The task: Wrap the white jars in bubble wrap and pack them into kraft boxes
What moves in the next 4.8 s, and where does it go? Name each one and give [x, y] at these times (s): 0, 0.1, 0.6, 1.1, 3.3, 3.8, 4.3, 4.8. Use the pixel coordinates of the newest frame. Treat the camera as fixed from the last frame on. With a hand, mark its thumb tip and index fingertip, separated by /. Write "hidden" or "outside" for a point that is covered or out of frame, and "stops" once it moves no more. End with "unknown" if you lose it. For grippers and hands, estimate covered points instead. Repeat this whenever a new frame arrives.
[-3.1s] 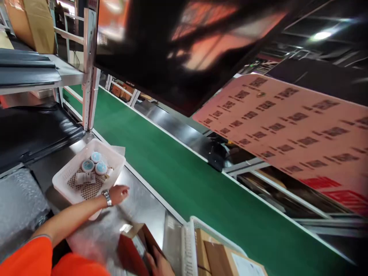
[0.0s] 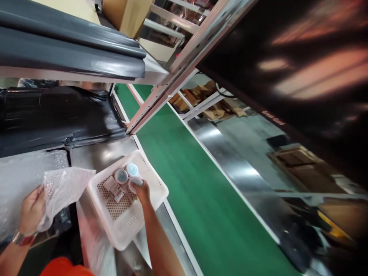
bubble wrap pouch: [63, 190] [66, 187] [90, 195] [156, 266] [123, 269] [128, 265] [139, 254] [146, 260]
white jar with blue lid: [136, 183] [135, 181] [141, 213] outside hidden hidden [143, 252] [150, 268]
white jar with blue lid: [121, 176] [121, 176] [120, 179] outside hidden hidden hidden hidden
white jar with blue lid: [132, 169] [132, 169] [132, 169] [132, 169] [132, 169] [132, 169] [132, 169] [147, 177]
left hand: [53, 187]/[48, 192] [57, 184]/[53, 187] [88, 186]/[84, 188] [142, 244]/[142, 247] [124, 255]/[122, 255] [131, 254]/[126, 255] [147, 201]/[148, 195] [143, 184]/[145, 170]
right hand: [130, 181]/[134, 180] [129, 177]/[131, 178] [121, 174]/[124, 175] outside [130, 241]/[128, 247] unknown

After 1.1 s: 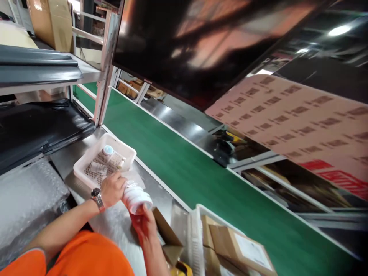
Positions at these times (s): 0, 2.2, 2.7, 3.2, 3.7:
bubble wrap pouch: [132, 188] [123, 217] [126, 213] [130, 200] [133, 197]
white jar with blue lid: [108, 152] [108, 152] [108, 152] [108, 152] [119, 150]
left hand: [121, 182]/[123, 185] [120, 206]/[120, 209] [125, 204]/[123, 208] [125, 166]/[125, 162] [119, 157]/[117, 147]
right hand: [143, 203]/[136, 199] [123, 198]/[124, 204] unknown

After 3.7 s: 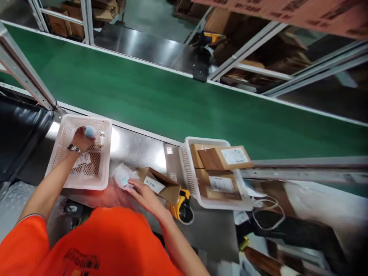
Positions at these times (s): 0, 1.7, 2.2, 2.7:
bubble wrap pouch: [124, 177] hidden [128, 188] [125, 188]
white jar with blue lid: [90, 133] [141, 188] [149, 193] hidden
right hand: [127, 188]/[126, 184] [145, 190]/[144, 182] [152, 197]/[151, 187] unknown

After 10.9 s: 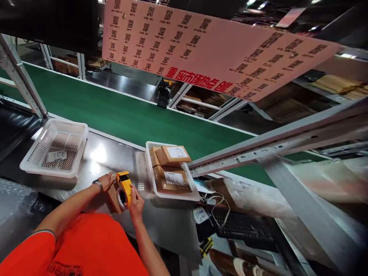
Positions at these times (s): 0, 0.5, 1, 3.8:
small kraft cardboard box: [115, 197] [113, 198] [111, 197] [121, 184]
yellow tape dispenser: [124, 189] [122, 191] [120, 195] [150, 206]
left hand: [116, 177]/[114, 175] [119, 172]/[116, 182] [109, 169]/[107, 173] [117, 185]/[115, 194]
right hand: [133, 188]/[128, 185] [130, 193]/[125, 189] [120, 202]/[123, 192] [127, 178]/[134, 175]

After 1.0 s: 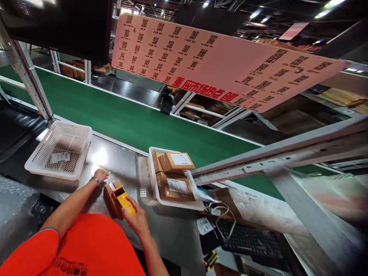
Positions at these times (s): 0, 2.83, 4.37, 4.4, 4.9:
small kraft cardboard box: [113, 201] [124, 189] [124, 186] stops
yellow tape dispenser: [122, 199] [153, 214] stops
white shipping label: [60, 157] [60, 157] [106, 177] [109, 179] [133, 212]
left hand: [112, 172]/[109, 177] [120, 190]/[117, 198] [109, 177]/[107, 183] [113, 180]/[110, 185] [133, 222]/[129, 221]
right hand: [123, 207]/[125, 197] [130, 183]/[136, 180] [118, 184]/[117, 183] [118, 184]/[114, 185] [138, 233]/[131, 227]

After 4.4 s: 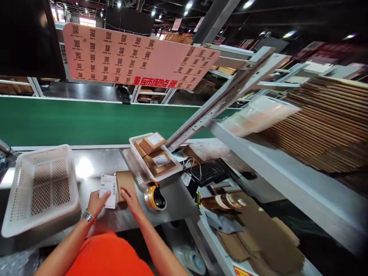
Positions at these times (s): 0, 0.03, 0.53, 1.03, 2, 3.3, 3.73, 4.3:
white shipping label: [108, 191] [112, 192] [148, 211] [179, 241] outside [183, 240] [130, 190] [127, 188]
left hand: [111, 189]/[110, 196] [116, 190]/[114, 196] [149, 218]/[145, 219] [176, 244]/[168, 244] [179, 246]/[180, 256] [158, 230]/[165, 239] [122, 211]/[125, 215] [111, 204]/[114, 208]
right hand: [120, 190]/[118, 190] [121, 191]/[117, 193] [159, 226]/[150, 224] [191, 261]/[177, 255] outside [170, 230]/[162, 229] [132, 194]/[136, 197] [131, 192]/[135, 196]

